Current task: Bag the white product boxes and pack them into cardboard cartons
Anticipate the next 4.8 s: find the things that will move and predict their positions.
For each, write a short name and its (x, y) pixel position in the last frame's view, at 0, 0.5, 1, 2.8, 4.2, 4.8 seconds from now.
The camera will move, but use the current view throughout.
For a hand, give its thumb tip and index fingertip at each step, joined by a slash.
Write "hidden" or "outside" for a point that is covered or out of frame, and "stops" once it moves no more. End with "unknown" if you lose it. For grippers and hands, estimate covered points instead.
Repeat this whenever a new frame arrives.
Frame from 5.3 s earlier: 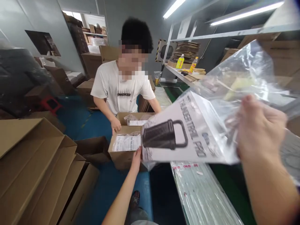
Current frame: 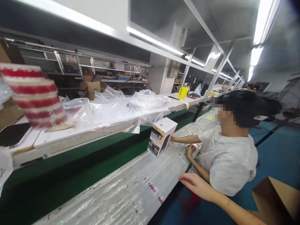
white product box: (162, 137) (163, 135) (161, 146) (167, 140) stops
clear plastic bag: hidden hidden hidden (151, 200) (189, 169) (186, 164)
right hand: (183, 181)/(180, 182) (178, 120)/(170, 124) (173, 141)/(168, 143) (149, 147)/(148, 151) (209, 163)/(207, 169) (210, 152)/(212, 155)

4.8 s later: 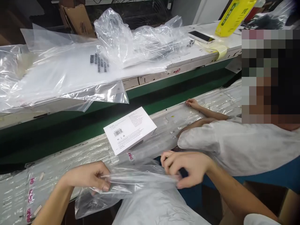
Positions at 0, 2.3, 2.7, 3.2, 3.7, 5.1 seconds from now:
white product box: (130, 131) (133, 135) (133, 136) (128, 136) (121, 135) (103, 143)
clear plastic bag: (131, 184) (131, 134) (133, 136) (128, 137) (121, 137) (108, 139)
left hand: (111, 187)/(106, 195) (116, 139)/(121, 141) (113, 137)/(116, 141) unknown
right hand: (179, 186)/(188, 178) (141, 123)/(140, 127) unknown

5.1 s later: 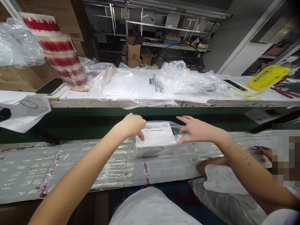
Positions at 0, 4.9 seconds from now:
left hand: (143, 138)/(140, 133) (133, 108)/(131, 108)
right hand: (178, 144)/(181, 135) (144, 176)/(139, 174)

